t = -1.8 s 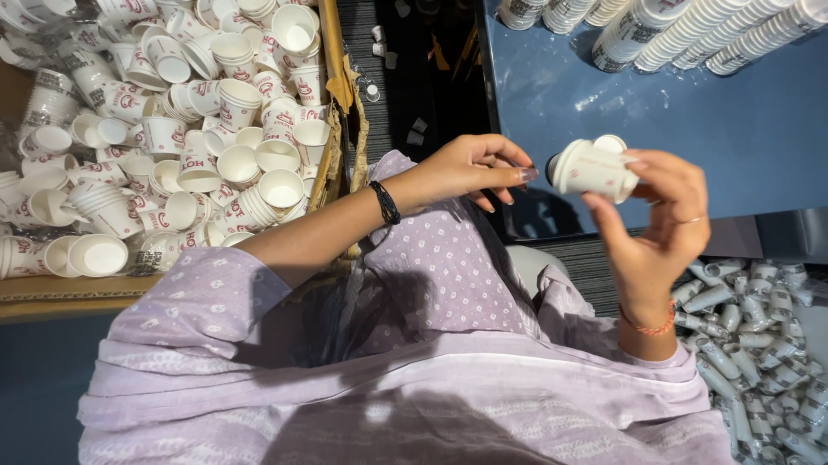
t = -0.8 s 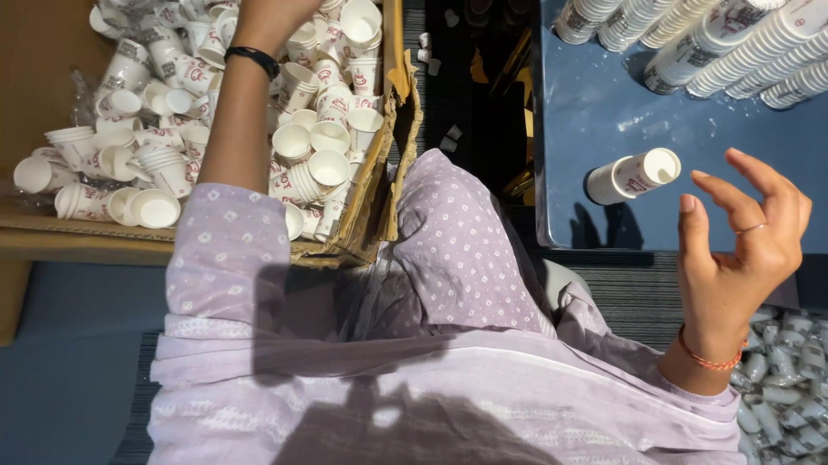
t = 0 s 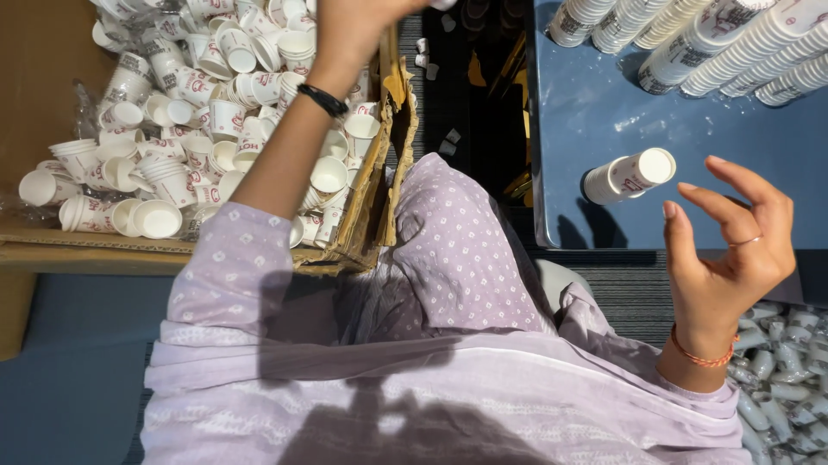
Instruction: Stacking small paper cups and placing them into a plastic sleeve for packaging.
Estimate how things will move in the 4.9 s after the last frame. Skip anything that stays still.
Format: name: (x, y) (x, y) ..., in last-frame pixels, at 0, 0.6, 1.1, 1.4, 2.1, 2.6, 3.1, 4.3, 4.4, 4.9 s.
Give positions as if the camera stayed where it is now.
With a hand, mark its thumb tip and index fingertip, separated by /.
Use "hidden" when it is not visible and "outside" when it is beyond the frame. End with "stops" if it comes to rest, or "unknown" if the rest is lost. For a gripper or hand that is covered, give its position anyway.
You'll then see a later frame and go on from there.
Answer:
white paper cup with red print: hidden (595, 200) (679, 168) (666, 164) hidden hidden hidden hidden hidden hidden
white paper cup with red print: hidden (574, 186) (578, 161) (584, 178) (695, 171) (668, 166) hidden hidden hidden hidden
white paper cup with red print: hidden (567, 178) (553, 144) (553, 155) (576, 193) (579, 222) (696, 163) (631, 166) stops
left hand: (449, 26)/(436, 9) (564, 210)/(570, 200) (552, 176)/(556, 160) (556, 188)/(565, 169) (563, 200)/(567, 184) (570, 214)/(586, 195) (570, 221)/(590, 199) (336, 64)/(351, 36) (332, 78)/(352, 45) (341, 101)/(340, 81)
right hand: (670, 209)/(685, 195) (583, 235)/(654, 196) (683, 187)/(704, 150) (634, 195)/(676, 155) (673, 185)/(727, 143) (557, 250)/(604, 205) (679, 179)/(725, 143) (671, 199)/(742, 160) (671, 195)/(744, 157) (674, 198)/(763, 151)

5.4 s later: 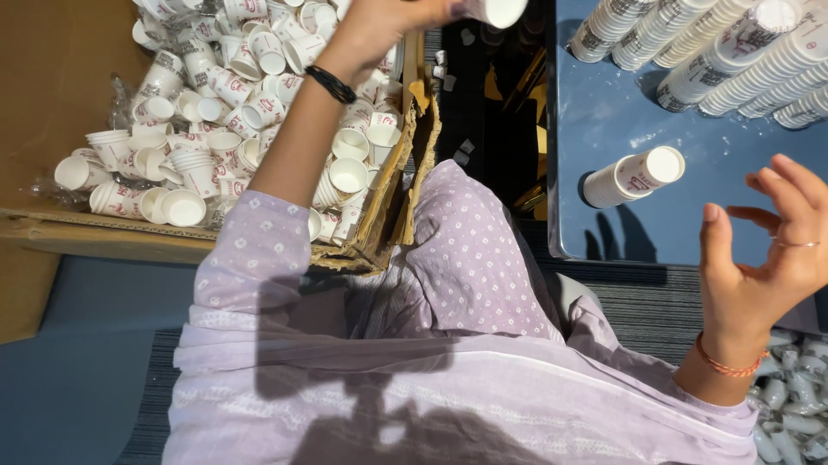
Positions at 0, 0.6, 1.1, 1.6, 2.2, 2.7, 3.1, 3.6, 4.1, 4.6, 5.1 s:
white paper cup with red print: (498, 8) (702, 196) (677, 167) (677, 167) hidden hidden hidden hidden hidden hidden hidden
white paper cup with red print: hidden (626, 179) (611, 221) (691, 206) (677, 171) hidden hidden hidden hidden hidden hidden
white paper cup with red print: hidden (597, 153) (585, 204) (601, 185) (605, 214) (710, 181) (672, 167) stops
white paper cup with red print: hidden hidden hidden hidden hidden hidden hidden hidden hidden (501, 104) (594, 230)
white paper cup with red print: hidden hidden hidden hidden hidden hidden hidden hidden hidden (448, 103) (543, 215)
left hand: (449, 13)/(448, 12) (580, 179)/(590, 179) (573, 222)/(570, 224) (577, 197)/(565, 205) (580, 208)/(579, 219) (586, 215)/(599, 210) (584, 202)/(601, 166) (356, 114)/(349, 81) (339, 132)/(369, 110) (464, 123)/(501, 91) (561, 215)/(585, 219)
right hand: (711, 206)/(756, 183) (677, 223)/(746, 205) (694, 197)/(706, 167) (663, 226)/(733, 219) (625, 239)/(675, 202) (684, 195)/(729, 185) (728, 198)/(726, 187) (755, 253)/(769, 223) (754, 243)/(768, 215) (672, 238)/(694, 224) (590, 246)/(616, 214)

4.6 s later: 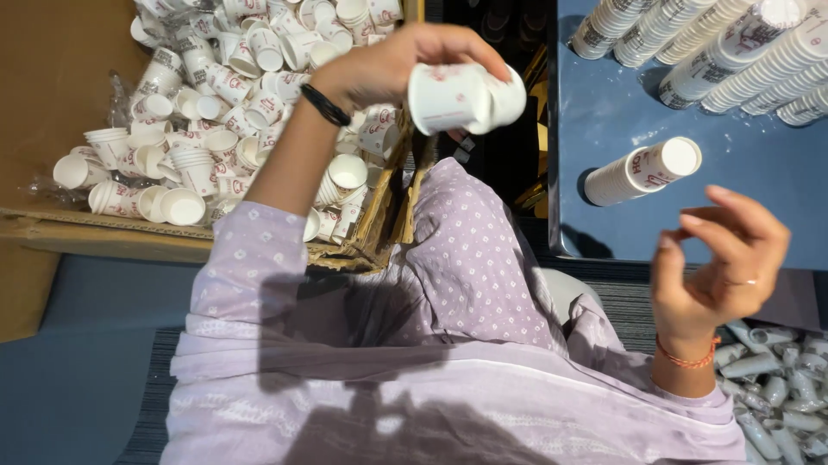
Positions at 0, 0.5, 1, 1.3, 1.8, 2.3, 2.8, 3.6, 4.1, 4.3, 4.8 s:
white paper cup with red print: (502, 98) (596, 225) (735, 168) (707, 159) (707, 159) hidden hidden hidden hidden hidden hidden
white paper cup with red print: (448, 98) (544, 210) (553, 211) (555, 205) (678, 213) (732, 164) (682, 159) stops
white paper cup with red print: hidden hidden hidden hidden hidden hidden hidden hidden (405, 30) (499, 61) (617, 223)
white paper cup with red print: hidden hidden hidden hidden hidden hidden hidden hidden (382, 66) (455, 106) (560, 251)
left hand: (465, 118)/(502, 85) (562, 210)/(586, 214) (559, 211)/(575, 205) (557, 198)/(573, 191) (557, 227)/(586, 203) (545, 253)/(575, 233) (544, 253)/(574, 235) (384, 150)/(390, 116) (402, 66)/(402, 33) (486, 107)/(508, 42) (587, 260)/(640, 190)
right hand: (673, 232)/(696, 217) (591, 241)/(617, 208) (703, 187)/(782, 159) (685, 190)/(763, 157) (640, 230)/(725, 231) (715, 183)/(751, 167) (743, 189)/(764, 179) (768, 216)/(791, 197) (763, 220)/(787, 202) (715, 217)/(738, 206) (615, 245)/(666, 212)

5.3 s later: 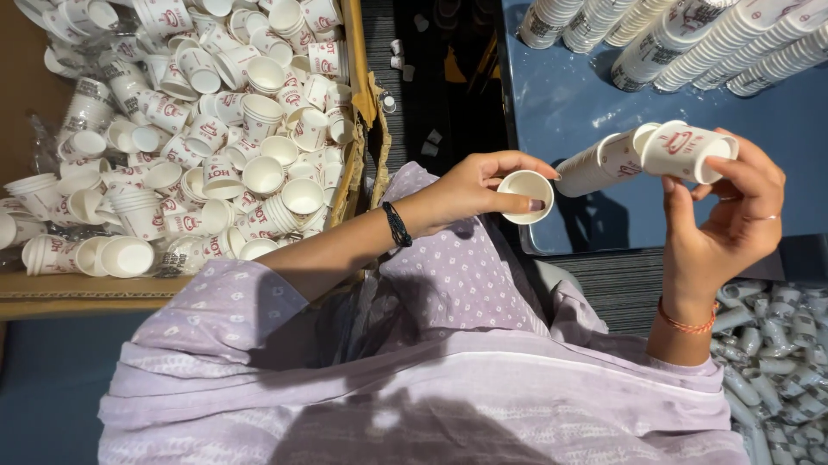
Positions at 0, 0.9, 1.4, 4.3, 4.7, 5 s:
clear printed plastic sleeve: hidden hidden hidden hidden outside (649, 94)
white paper cup with red print: (687, 152) (652, 142) hidden hidden hidden hidden
white paper cup with red print: (525, 196) (539, 231) (696, 148) (620, 128) (620, 128) hidden
left hand: (536, 209)/(554, 178) (530, 230)/(555, 214) (542, 231)/(553, 229) unknown
right hand: (667, 179)/(718, 169) (536, 257)/(576, 224) (674, 177)/(720, 170) unknown

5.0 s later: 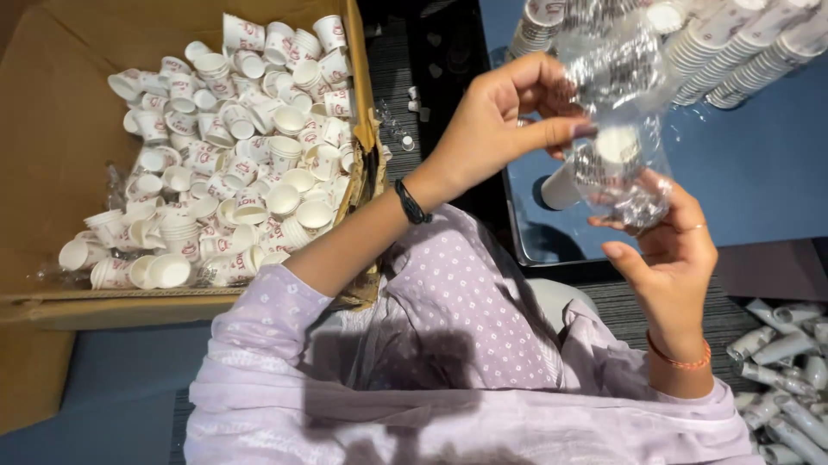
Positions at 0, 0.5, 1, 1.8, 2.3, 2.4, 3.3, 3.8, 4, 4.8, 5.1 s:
stack of white paper cups: (582, 173) (582, 173) (582, 173) (582, 173) (582, 173) (582, 173) (582, 173) (615, 188) (620, 185) (525, 216) (500, 209)
clear printed plastic sleeve: (618, 123) (577, 164) (597, 283) (531, 284) (605, 245) (662, 224) (635, 172) (637, 169) (623, 182) (521, 207) (493, 203)
left hand: (576, 132)/(579, 99) (526, 101)/(530, 40) (561, 175)/(564, 179) (535, 202)/(541, 211) (587, 178)/(591, 178) (599, 171)/(602, 168) (565, 186)/(561, 182) (607, 210)/(603, 162) (588, 215)/(585, 175) (537, 279)/(523, 195) (529, 276)/(506, 193)
right hand: (599, 233)/(643, 176) (593, 263)/(603, 233) (598, 243)/(616, 187) (598, 248)/(601, 220) (650, 206)/(662, 181) (674, 196)/(675, 165) (611, 196)/(616, 195) (603, 207)/(642, 171) (589, 215)/(608, 193) (553, 258)/(557, 215) (550, 252)/(545, 220)

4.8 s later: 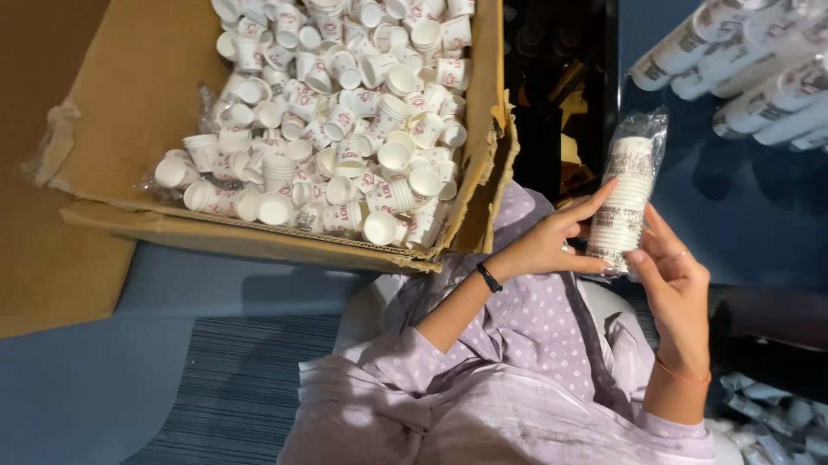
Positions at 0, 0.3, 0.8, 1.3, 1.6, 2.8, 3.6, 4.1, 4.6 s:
stack of white paper cups: (624, 201) (597, 188) (594, 174) (603, 167) (633, 174) (694, 199) (730, 90) (742, 73) (743, 67)
clear printed plastic sleeve: (627, 191) (593, 181) (586, 171) (603, 163) (636, 172) (705, 194) (734, 88) (745, 70) (745, 64)
bunch of sleeved cup stacks: (750, 71) (750, 71) (750, 71) (750, 71) (750, 71) (750, 71) (750, 71) (750, 71) outside
left hand: (606, 270)/(615, 179) (597, 266)/(597, 173) (591, 231)/(602, 182) (566, 218)/(585, 175) (581, 228)/(609, 192) (610, 240)/(645, 221) (616, 226)/(624, 174) (662, 165)/(617, 74) (710, 133)/(683, 14)
right hand: (629, 252)/(645, 208) (623, 245)/(629, 210) (606, 230)/(616, 234) (581, 250)/(578, 236) (609, 241)/(654, 215) (618, 253)/(660, 213) (655, 131)/(725, 108) (708, 153)/outside (781, 131)/outside

